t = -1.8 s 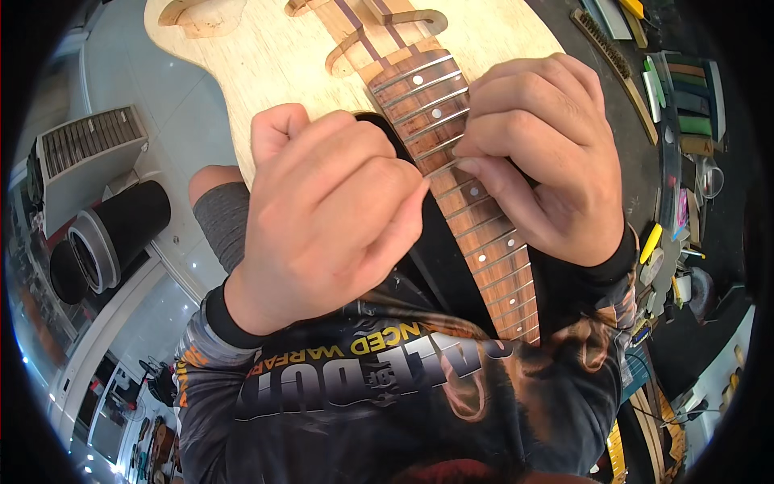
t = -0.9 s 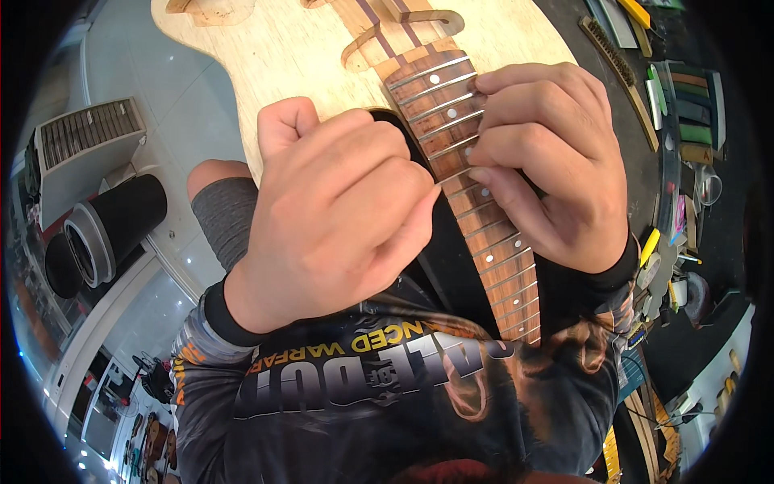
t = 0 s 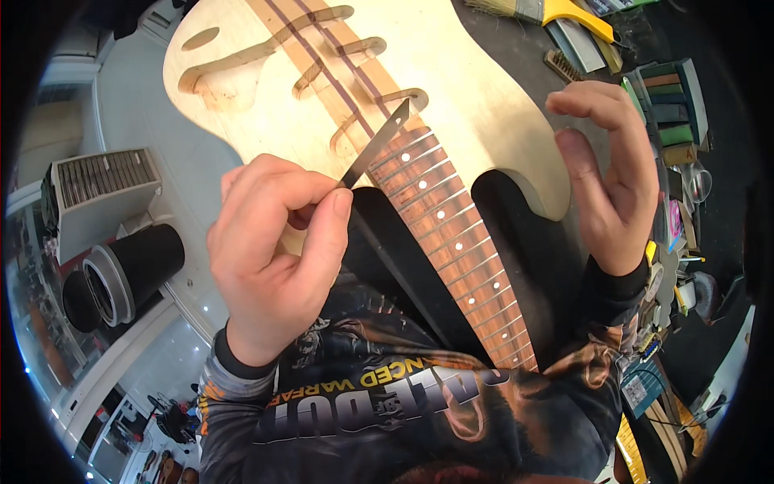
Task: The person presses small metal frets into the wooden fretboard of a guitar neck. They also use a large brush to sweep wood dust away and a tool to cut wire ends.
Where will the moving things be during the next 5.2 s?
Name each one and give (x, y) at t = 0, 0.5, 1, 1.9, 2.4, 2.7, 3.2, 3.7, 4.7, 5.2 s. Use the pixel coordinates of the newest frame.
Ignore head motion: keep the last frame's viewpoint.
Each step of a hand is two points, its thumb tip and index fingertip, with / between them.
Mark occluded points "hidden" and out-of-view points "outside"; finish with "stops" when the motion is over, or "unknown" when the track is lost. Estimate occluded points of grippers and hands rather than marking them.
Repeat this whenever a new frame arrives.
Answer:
thin metal scraper blade: (375, 144) (448, 211) (448, 208) (447, 201) (445, 201) (447, 214) (446, 205) stops
left hand: (340, 195)/(333, 193) (399, 233)/(414, 221) (405, 225)/(424, 213) (403, 231)/(423, 206) (402, 216)/(422, 206) (402, 228)/(422, 219) (400, 218)/(420, 211) (402, 233)/(420, 208) (405, 230)/(426, 204) (401, 218)/(420, 208)
right hand: (568, 132)/(556, 97) (477, 207)/(477, 178) (476, 194)/(482, 181) (480, 194)/(486, 178) (478, 193)/(485, 176) (478, 205)/(483, 188) (477, 196)/(482, 180) (479, 195)/(484, 179) stops

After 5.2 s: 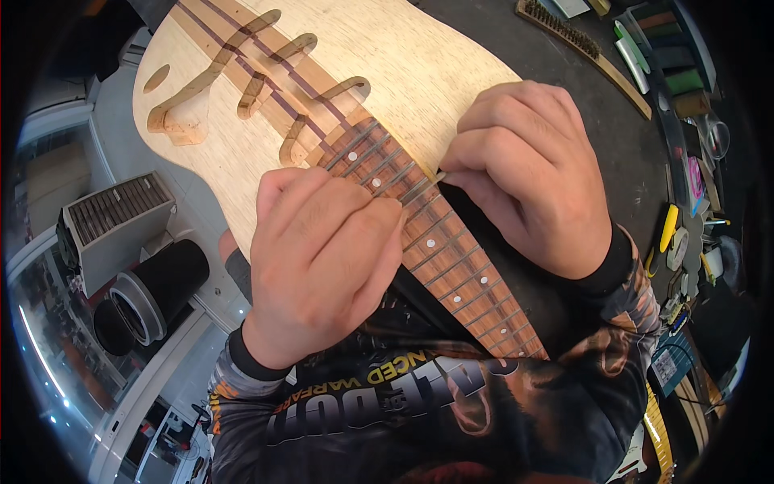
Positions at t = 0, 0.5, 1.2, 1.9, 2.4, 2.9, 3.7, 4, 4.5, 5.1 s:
thin metal scraper blade: (421, 190) (419, 188) (425, 201) (426, 205) (425, 186) (426, 205) (429, 190) (425, 196) stops
left hand: (378, 216)/(388, 206) (378, 214)/(389, 203) (381, 225)/(389, 213) (382, 229)/(391, 219) (383, 215)/(394, 201) (384, 230)/(395, 217) (386, 213)/(396, 204) (387, 213)/(400, 203) (388, 221)/(400, 204) (391, 228)/(399, 201)
right hand: (459, 178)/(458, 158) (460, 173)/(459, 153) (459, 185)/(455, 166) (463, 188)/(456, 171) (464, 171)/(461, 154) (466, 182)/(463, 166) (459, 181)/(442, 153) (458, 181)/(449, 165) stops

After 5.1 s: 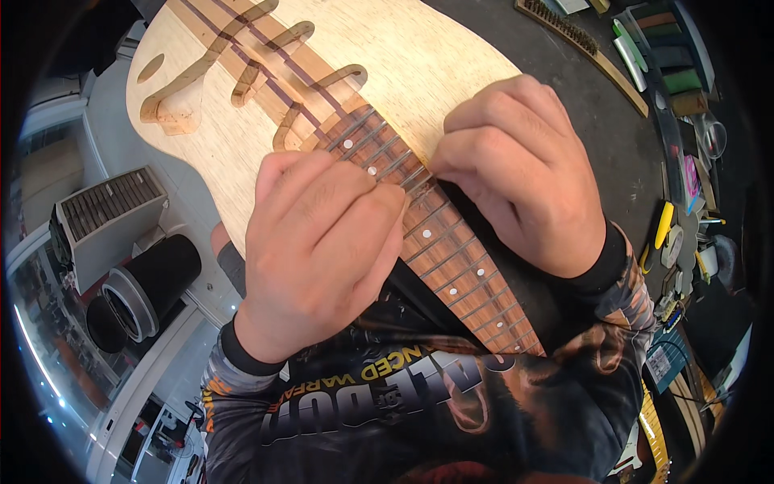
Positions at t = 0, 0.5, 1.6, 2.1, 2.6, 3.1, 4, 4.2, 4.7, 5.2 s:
thin metal scraper blade: (421, 188) (415, 187) (405, 190) (406, 209) (416, 194) (420, 175) (421, 177) (423, 199) (422, 194) (423, 192)
left hand: (385, 220)/(394, 192) (375, 210)/(389, 197) (368, 220)/(376, 201) (371, 229)/(381, 214) (376, 217)/(383, 205) (378, 198)/(389, 189) (376, 200)/(393, 189) (379, 213)/(393, 204) (378, 208)/(392, 198) (380, 207)/(394, 198)
right hand: (453, 179)/(446, 161) (451, 179)/(443, 161) (443, 184)/(431, 168) (442, 193)/(430, 177) (457, 179)/(441, 161) (453, 160)/(441, 141) (452, 164)/(450, 152) (454, 176)/(448, 166) (454, 172)/(451, 163) (455, 170)/(453, 160)

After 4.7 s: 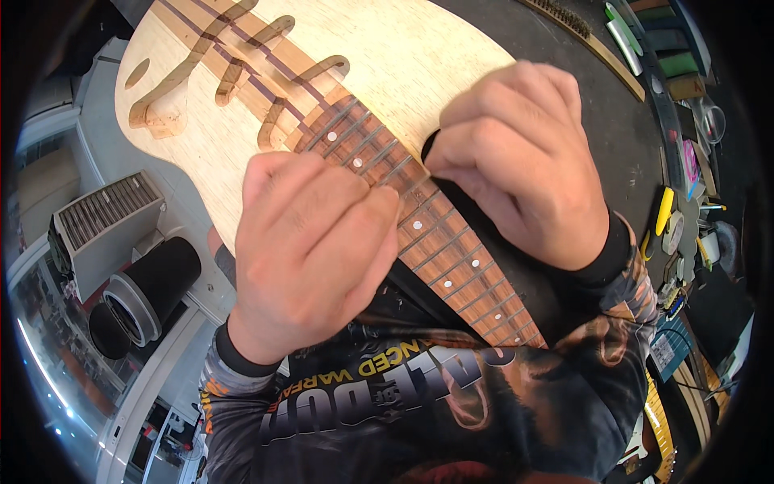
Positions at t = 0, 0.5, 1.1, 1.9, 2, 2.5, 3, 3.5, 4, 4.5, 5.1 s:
thin metal scraper blade: (415, 185) (415, 183) (415, 179) (402, 189) (396, 176) (400, 202) (393, 179) (393, 179) (394, 190) (397, 207) (401, 179)
left hand: (370, 201)/(383, 191) (372, 200)/(385, 190) (372, 200)/(385, 187) (364, 214)/(373, 198) (366, 215)/(372, 188) (365, 223)/(372, 211) (365, 218)/(369, 192) (358, 212)/(368, 194) (361, 224)/(368, 202) (365, 237)/(372, 210) (366, 217)/(374, 198)
right hand: (447, 162)/(443, 152) (448, 159)/(445, 149) (450, 160)/(445, 149) (437, 173)/(428, 161) (435, 166)/(425, 153) (439, 180)/(426, 168) (434, 163)/(418, 145) (432, 170)/(424, 156) (434, 173)/(421, 161) (437, 185)/(424, 172) (439, 170)/(427, 157)

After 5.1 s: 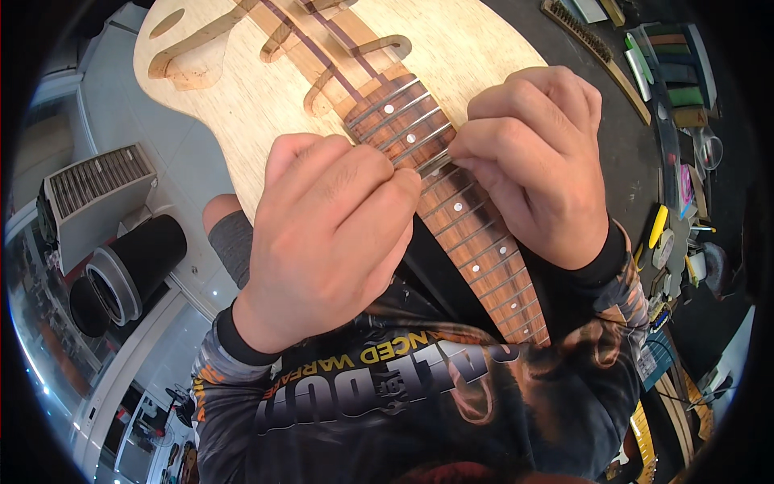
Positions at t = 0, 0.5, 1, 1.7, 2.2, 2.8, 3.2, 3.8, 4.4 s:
thin metal scraper blade: (435, 165) (438, 185) (434, 163) (426, 174) (426, 199) (417, 187) (416, 199) (409, 190) (433, 194)
left hand: (394, 199)/(412, 178) (397, 204)/(416, 187) (392, 193)/(412, 174) (386, 197)/(394, 189) (385, 213)/(392, 205) (377, 208)/(383, 199) (376, 217)/(383, 209) (369, 213)/(373, 203) (394, 214)/(399, 207)
right hand: (469, 161)/(465, 146) (472, 167)/(466, 154) (471, 161)/(465, 144) (465, 166)/(459, 152) (463, 181)/(457, 166) (459, 175)/(449, 161) (458, 179)/(445, 167) (452, 173)/(439, 161) (474, 176)/(462, 162)

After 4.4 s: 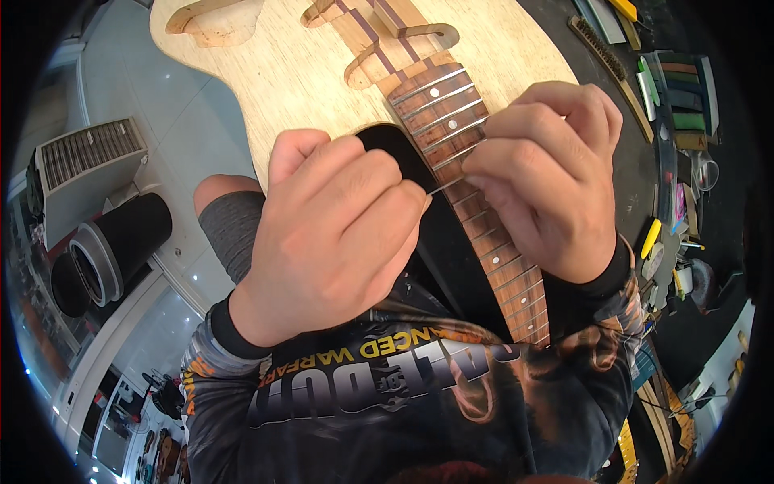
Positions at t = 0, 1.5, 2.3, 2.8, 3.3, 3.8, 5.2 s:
thin metal scraper blade: (446, 185) (461, 182) (454, 162) (451, 165) (451, 182) (454, 165) (451, 161)
left hand: (403, 203)/(413, 195) (409, 203)/(428, 189) (413, 183)/(428, 167) (406, 190)/(425, 173) (407, 199)/(431, 181) (406, 187)/(426, 171) (403, 176)/(430, 159)
right hand: (485, 172)/(478, 156) (497, 169)/(494, 145) (485, 154)/(490, 134) (482, 162)/(487, 144) (482, 171)/(486, 153) (481, 160)/(488, 143) (488, 153)/(492, 138)

